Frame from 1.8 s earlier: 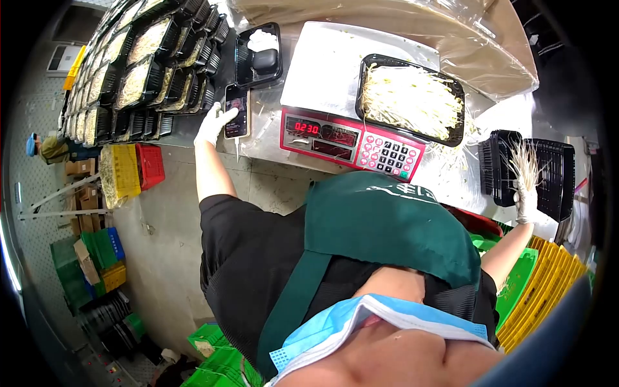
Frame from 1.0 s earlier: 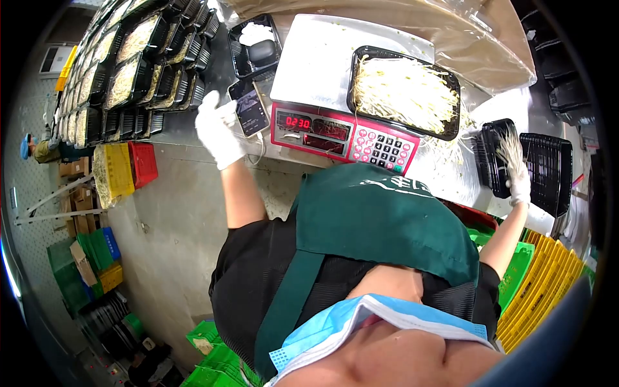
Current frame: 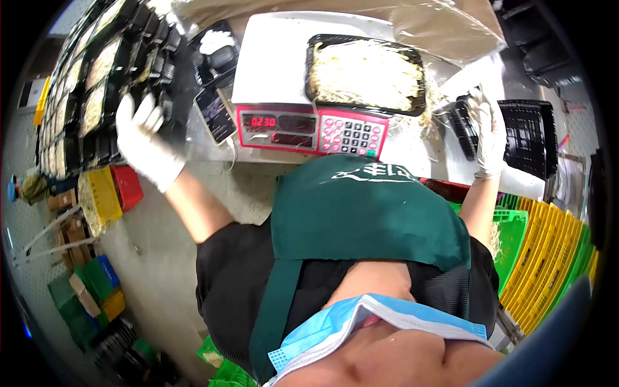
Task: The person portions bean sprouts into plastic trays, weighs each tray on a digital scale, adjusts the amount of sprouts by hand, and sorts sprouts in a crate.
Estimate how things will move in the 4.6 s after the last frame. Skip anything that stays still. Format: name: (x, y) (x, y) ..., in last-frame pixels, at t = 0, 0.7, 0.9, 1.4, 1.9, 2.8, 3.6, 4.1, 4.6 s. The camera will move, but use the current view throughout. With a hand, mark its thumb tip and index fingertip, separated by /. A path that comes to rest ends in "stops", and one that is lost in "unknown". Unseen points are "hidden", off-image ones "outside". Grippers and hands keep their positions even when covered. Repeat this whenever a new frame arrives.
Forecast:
black plastic tray of bean sprouts: (366, 74) (352, 77) (351, 77) (359, 72) (346, 73) (355, 73) (352, 73) (352, 66) (353, 73)
handful of bean sprouts: (478, 123) (478, 123) (475, 117) (507, 112) (411, 37) (390, 70) hidden hidden hidden
left hand: (127, 109)/(131, 93) (366, 90)/(377, 64) (362, 89)/(371, 65) (333, 94)/(311, 39) (202, 109)/(170, 114) (368, 84)/(367, 45) (180, 72)/(176, 58) (362, 88)/(364, 51) (370, 84)/(364, 52)
right hand: (479, 105)/(481, 88) (474, 84)/(475, 71) (474, 124)/(484, 110) (501, 119)/(503, 110) (435, 56)/(423, 29) (416, 82)/(407, 65) (499, 119)/(497, 107) (353, 74)/(349, 49) outside

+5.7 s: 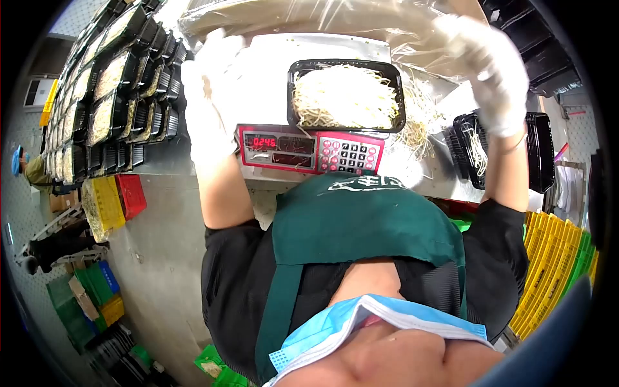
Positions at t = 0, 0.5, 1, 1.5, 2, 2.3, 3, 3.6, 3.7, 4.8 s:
black plastic tray of bean sprouts: (346, 96) (346, 96) (348, 98) (347, 101) (350, 96) (348, 92) (331, 88) (348, 86) (348, 86) (103, 87)
clear plastic lid: (411, 39) (346, 109) (345, 99) (344, 101) (348, 98) (346, 94) (330, 88) (348, 86) (348, 86) (101, 87)
left hand: (197, 53)/(222, 36) (302, 113)/(311, 98) (292, 60)/(292, 49) (291, 61)/(295, 51) (292, 73)/(291, 62) (306, 85)/(312, 76) (348, 132)/(349, 120) (338, 161)/(342, 167) (332, 172)/(334, 179) (95, 85)/(106, 83)
right hand: (451, 54)/(443, 34) (407, 104)/(407, 86) (391, 69)/(384, 69) (387, 69)/(380, 70) (383, 72)/(397, 76) (393, 74)/(399, 86) (373, 58)/(373, 57) (410, 48)/(414, 48) (417, 50)/(420, 42) (472, 203)/(477, 196)

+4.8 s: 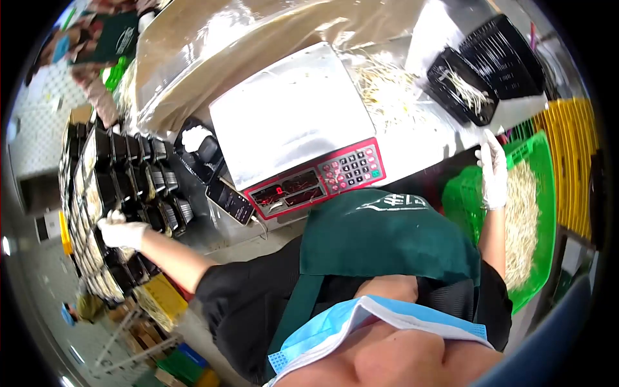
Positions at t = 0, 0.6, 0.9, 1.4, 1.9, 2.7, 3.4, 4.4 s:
left hand: (100, 217)/(108, 210) (512, 196)/(518, 169) (519, 232)/(536, 204) (517, 222)/(535, 217) (512, 239)/(525, 233) (509, 233)/(526, 203) (508, 240)/(517, 246) (522, 225)/(542, 213)
right hand: (483, 146)/(485, 135) (527, 248)/(533, 236) (533, 206)/(539, 195) (528, 217)/(539, 208) (513, 251)/(525, 236) (526, 255)/(536, 243) (523, 229)/(536, 216) (519, 251)/(537, 232)

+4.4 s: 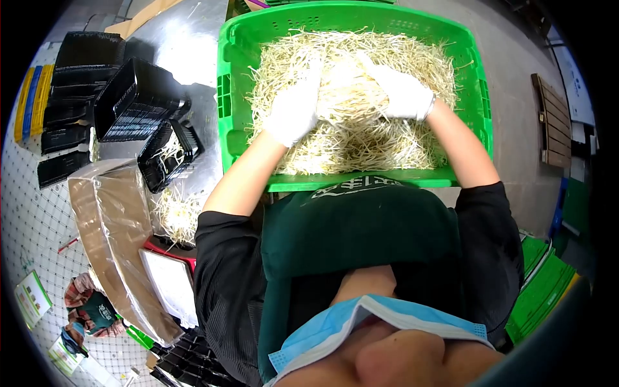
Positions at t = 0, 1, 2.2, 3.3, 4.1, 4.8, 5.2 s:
black plastic tray: (167, 155) (167, 155) (160, 175) (195, 192) (201, 199) (268, 99) (324, 98)
left hand: (324, 97)/(309, 58) (274, 131)/(245, 94) (142, 212)/(135, 197) (316, 107)/(307, 107) (192, 179)/(195, 161) (227, 125)/(231, 114) (329, 111)/(283, 78)
right hand: (374, 100)/(355, 57) (328, 115)/(320, 58) (340, 131)/(342, 68) (389, 125)/(382, 65) (382, 132)/(381, 77) (366, 129)/(355, 84) (359, 82)/(316, 49)

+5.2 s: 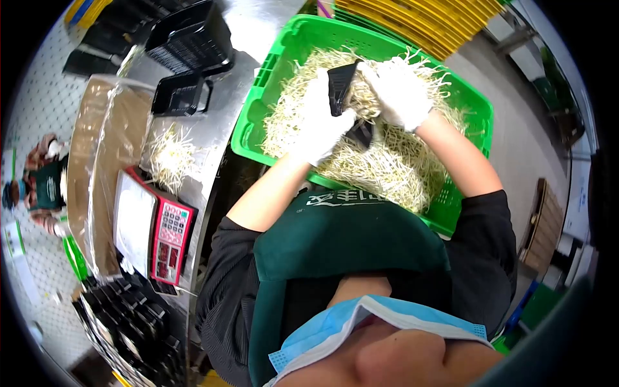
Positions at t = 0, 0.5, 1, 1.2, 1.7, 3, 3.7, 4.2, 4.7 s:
black plastic tray: (348, 103) (149, 186) (127, 229) (127, 226) (116, 226) (120, 231) (109, 239) (121, 230) (124, 224)
left hand: (348, 114)/(323, 73) (158, 202)/(139, 197) (114, 236)/(104, 234) (127, 221)/(116, 218) (120, 219)/(116, 213) (129, 223)/(119, 219) (96, 249)/(88, 239) (130, 231)/(122, 226) (131, 225)/(111, 218)
right hand: (381, 104)/(359, 63) (158, 204)/(128, 176) (134, 247)/(123, 232) (130, 225)/(117, 216) (127, 200)/(117, 196) (120, 217)/(114, 208) (107, 195)/(110, 188) (125, 226)/(111, 225) (93, 141)/(94, 138)

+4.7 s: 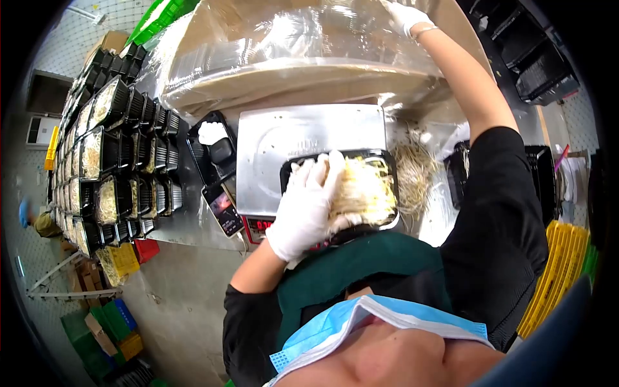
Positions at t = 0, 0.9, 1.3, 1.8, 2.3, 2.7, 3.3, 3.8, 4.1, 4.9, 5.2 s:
black plastic tray: (340, 192) (334, 214) (334, 214) (344, 179) (342, 180) (340, 188) (337, 199) (218, 259) (167, 233) (270, 343) hidden
black plastic tray: (458, 174) (458, 174) (458, 174) (458, 174) (458, 174) (458, 174) (458, 174) (458, 174) (469, 187) (483, 193) (483, 193)
clear plastic lid: hidden (350, 226) (338, 215) (345, 177) (343, 178) (340, 188) (337, 199) (218, 259) (164, 234) (270, 343) hidden
left hand: (355, 220)/(343, 163) (252, 238)/(243, 181) (291, 213)/(289, 198) (294, 153)/(282, 137) (293, 159)/(282, 144) (301, 217)/(310, 208) (357, 255)/(362, 255) (215, 264)/(215, 249) (166, 247)/(168, 242) (376, 249)/(380, 231) (447, 307)/(472, 308)
right hand: (388, 22)/(388, 20) (428, 227)/(426, 174) (401, 196)/(398, 168) (382, 148)/(380, 143) (380, 147)/(379, 145) (386, 208)/(375, 201) (338, 157)/(341, 123) (382, 206)/(388, 159) (437, 230)/(447, 209) (489, 330)/(495, 322) (445, 329)/(463, 312)

